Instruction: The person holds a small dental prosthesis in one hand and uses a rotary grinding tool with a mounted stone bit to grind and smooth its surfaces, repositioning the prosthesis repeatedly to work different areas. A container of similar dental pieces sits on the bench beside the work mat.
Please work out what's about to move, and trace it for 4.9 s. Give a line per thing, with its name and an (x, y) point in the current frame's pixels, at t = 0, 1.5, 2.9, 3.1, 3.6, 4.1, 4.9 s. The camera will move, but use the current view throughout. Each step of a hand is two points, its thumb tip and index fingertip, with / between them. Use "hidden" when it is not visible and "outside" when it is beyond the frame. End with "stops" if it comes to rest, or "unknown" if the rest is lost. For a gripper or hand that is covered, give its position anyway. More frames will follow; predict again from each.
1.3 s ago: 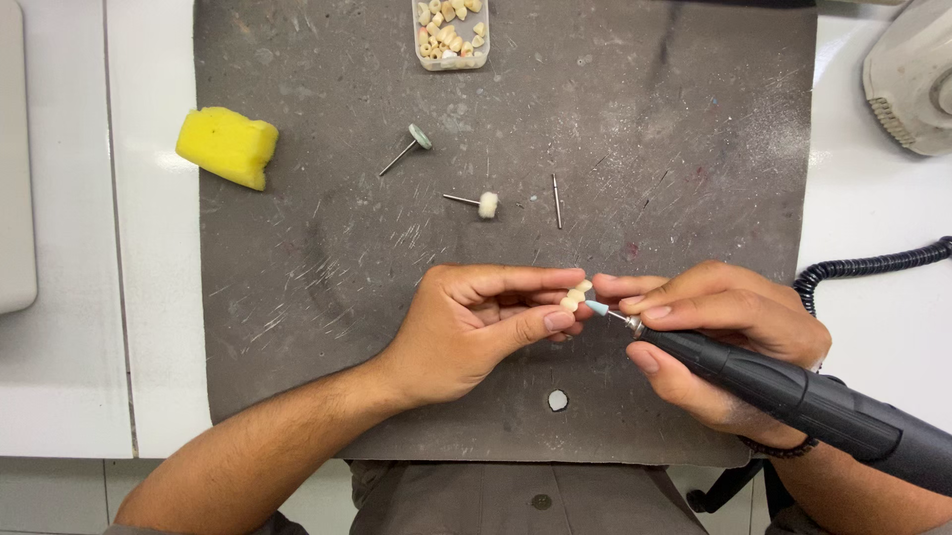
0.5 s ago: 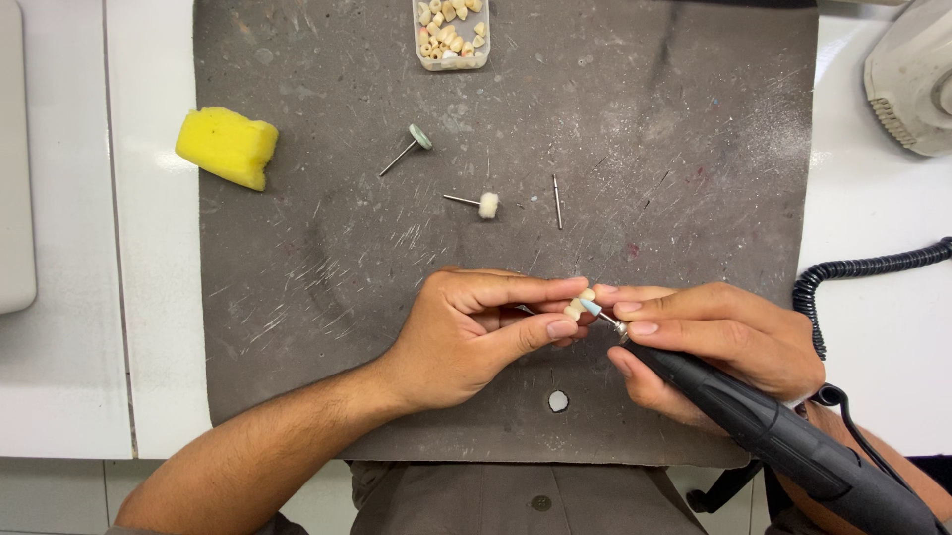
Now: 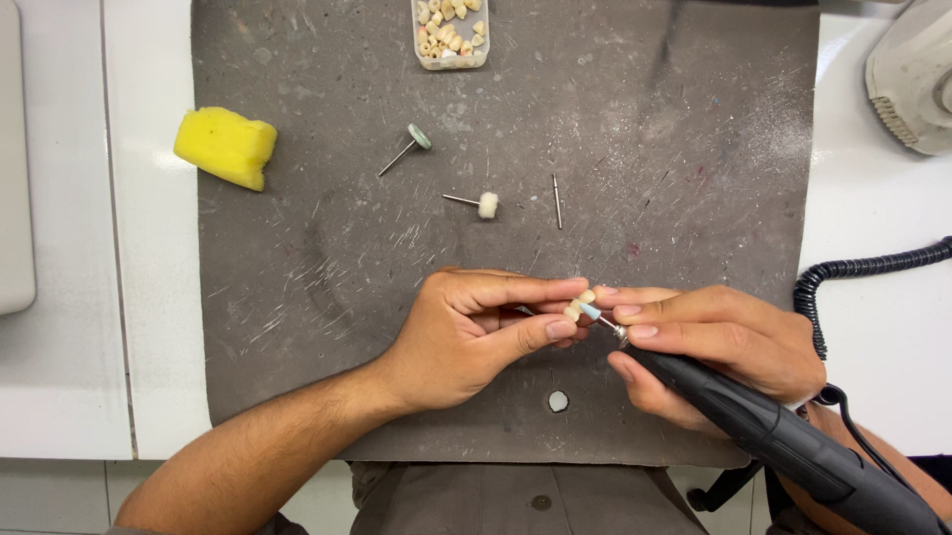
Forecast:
ivory dental bridge: (579, 305) (573, 289) (567, 284) (565, 285) (568, 284) (571, 288) (573, 291)
black rotary grinding tool: (759, 425) (764, 420) (716, 421) (713, 421) (720, 419) (750, 405) (758, 404)
left hand: (553, 326)/(580, 287) (548, 301)/(565, 282) (543, 290)/(561, 284) stops
right hand: (616, 359)/(633, 326) (613, 349)/(631, 317) (587, 324)/(604, 297) (586, 324)/(603, 298) (590, 322)/(606, 295) (604, 326)/(623, 292) (608, 327)/(628, 292)

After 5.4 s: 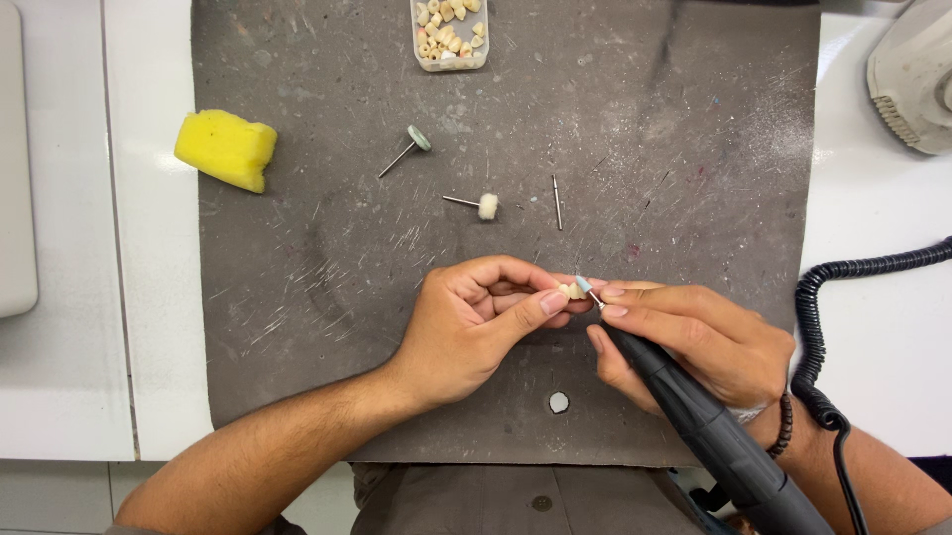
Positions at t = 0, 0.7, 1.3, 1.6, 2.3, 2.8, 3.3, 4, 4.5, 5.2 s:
ivory dental bridge: (571, 291) (570, 289) (567, 287) (569, 289) (570, 290) (570, 292) (570, 306) (608, 459) (568, 320) (567, 306)
black rotary grinding tool: (707, 424) (711, 422) (742, 420) (756, 410) (750, 411) (762, 415) (771, 412) (820, 403) (768, 428) (692, 436)
left hand: (547, 297)/(562, 289) (545, 293)/(562, 288) (538, 287)/(556, 279) (544, 290)/(562, 282) (544, 295)/(563, 286) (541, 291)/(557, 286) (549, 312)/(564, 299) (575, 468)/(584, 439) (538, 320)/(546, 300) (542, 318)/(549, 293)
right hand: (592, 334)/(609, 302) (594, 335)/(611, 303) (609, 334)/(631, 298) (606, 335)/(622, 300) (602, 326)/(621, 291) (612, 339)/(629, 304) (616, 347)/(628, 312) (688, 342)/(705, 306) (621, 361)/(640, 329) (589, 345)/(614, 317)

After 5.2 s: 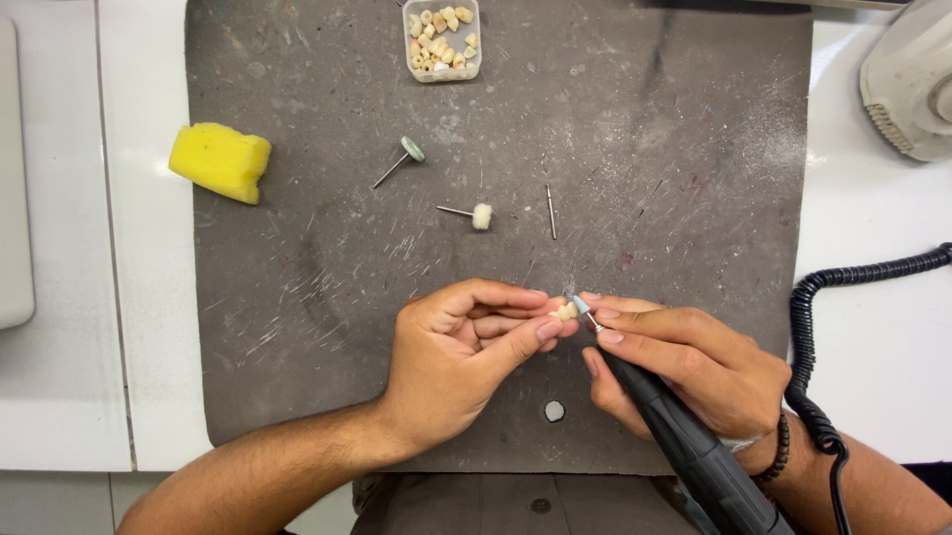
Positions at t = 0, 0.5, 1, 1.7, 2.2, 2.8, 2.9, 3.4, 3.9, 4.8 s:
black rotary grinding tool: (687, 443) (704, 445) (685, 444) (699, 442) (712, 442) (735, 433) (733, 433) (738, 434) (741, 434) (783, 426)
right hand: (585, 351)/(609, 325) (594, 361)/(636, 322) (585, 354)/(624, 330) (592, 365)/(622, 325) (593, 365)/(624, 325) (596, 353)/(625, 322) (596, 353)/(625, 322) (599, 357)/(624, 322) (600, 361)/(625, 321) (629, 363)/(656, 326)

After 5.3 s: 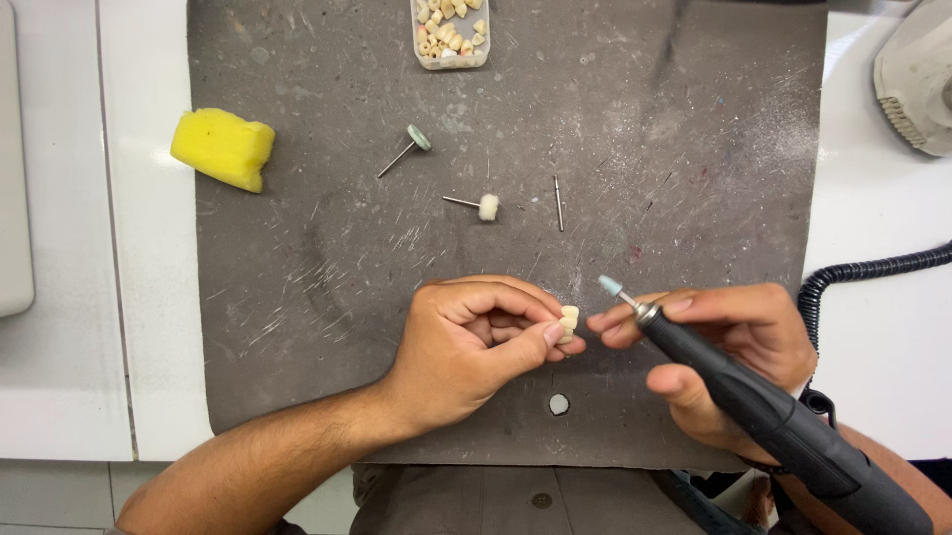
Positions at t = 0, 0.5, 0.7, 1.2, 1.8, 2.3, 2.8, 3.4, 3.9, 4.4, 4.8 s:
ivory dental bridge: (568, 322) (581, 325) (584, 329) (584, 327) (576, 324) (575, 352) (576, 342) (577, 329) (582, 327) (587, 338) (587, 337)
black rotary grinding tool: (773, 416) (738, 404) (739, 409) (738, 407) (732, 403) (753, 390) (765, 448) (748, 450) (731, 423) (740, 436) (743, 439)
left hand: (550, 329)/(561, 321) (563, 348)/(572, 313) (554, 345)/(568, 293) (559, 347)/(571, 309) (570, 347)/(584, 310) (575, 364)/(588, 344) (573, 356)/(590, 335) (570, 348)/(592, 317) (555, 330)/(579, 317) (559, 339)/(580, 327) (563, 340)/(590, 317)
right hand: (662, 373)/(688, 306) (613, 328)/(645, 283) (614, 333)/(648, 291) (617, 333)/(648, 287) (607, 332)/(637, 286) (643, 335)/(627, 272) (621, 374)/(637, 348) (632, 378)/(670, 344) (612, 348)/(652, 309) (621, 372)/(671, 332) (623, 373)/(668, 331)

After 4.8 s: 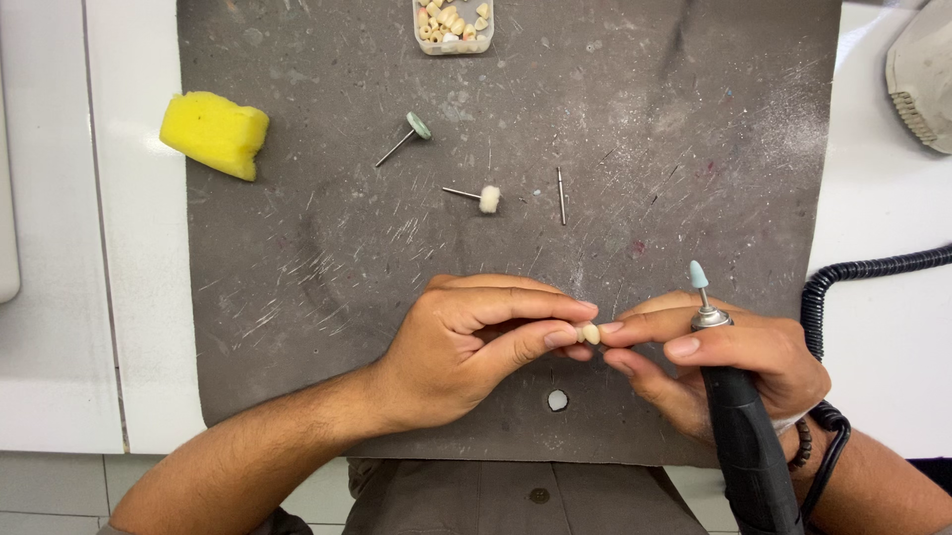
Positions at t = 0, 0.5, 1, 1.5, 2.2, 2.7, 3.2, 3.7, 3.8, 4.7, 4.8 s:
ivory dental bridge: (588, 333) (591, 331) (588, 325) (563, 285) (582, 284) (575, 288) (579, 295) (578, 294) (578, 295) (576, 308) (574, 309)
black rotary grinding tool: (744, 437) (729, 424) (716, 426) (687, 401) (705, 394) (712, 391) (716, 396) (713, 394) (712, 395) stops
left hand: (564, 335)/(591, 313) (567, 339)/(597, 317) (573, 339)/(592, 315) (544, 287)/(555, 278) (543, 298)/(550, 222) (538, 293)/(561, 273) (516, 276)/(546, 231) (519, 283)/(545, 236) (527, 291)/(551, 240) (551, 328)/(569, 298) (552, 328)/(566, 298)
right hand: (622, 369)/(670, 328) (611, 354)/(659, 311) (598, 351)/(647, 310) (576, 336)/(624, 282) (597, 299)/(653, 260) (601, 302)/(642, 256) (604, 313)/(656, 268) (604, 314)/(651, 265) (603, 312)/(653, 266) (600, 318)/(641, 274) (597, 321)/(635, 275)

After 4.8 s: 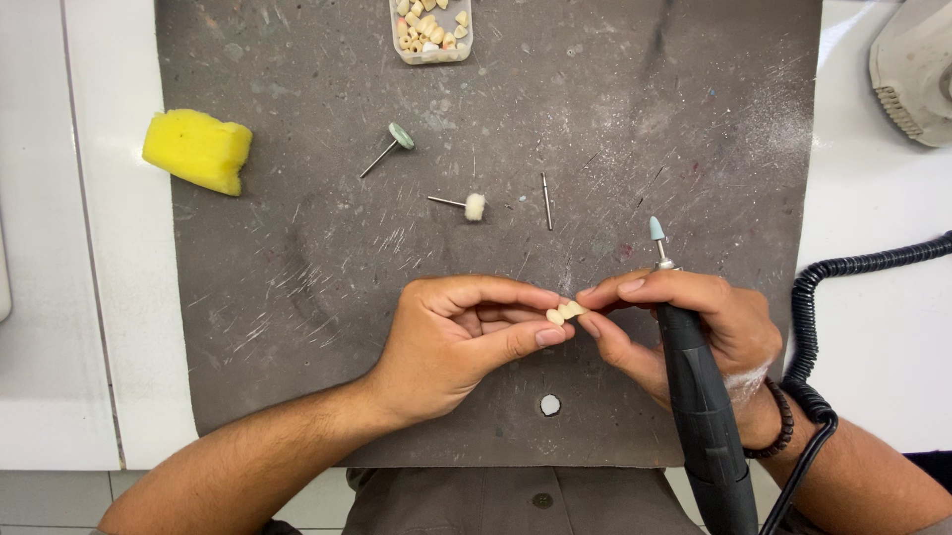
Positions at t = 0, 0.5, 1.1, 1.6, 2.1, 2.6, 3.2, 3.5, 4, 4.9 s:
left hand: (544, 331)/(558, 300) (542, 327)/(558, 292) (542, 330)/(560, 286) (543, 328)/(561, 287) (536, 311)/(559, 280) (539, 330)/(553, 301) (536, 320)/(551, 299) (548, 330)/(555, 296) (550, 339)/(553, 287) (540, 322)/(553, 288)
right hand: (589, 323)/(624, 277) (593, 330)/(630, 279) (591, 331)/(631, 276) (590, 330)/(631, 278) (581, 335)/(625, 281) (593, 324)/(635, 281) (588, 319)/(625, 275) (589, 313)/(623, 272) (586, 319)/(630, 268) (594, 317)/(645, 268)

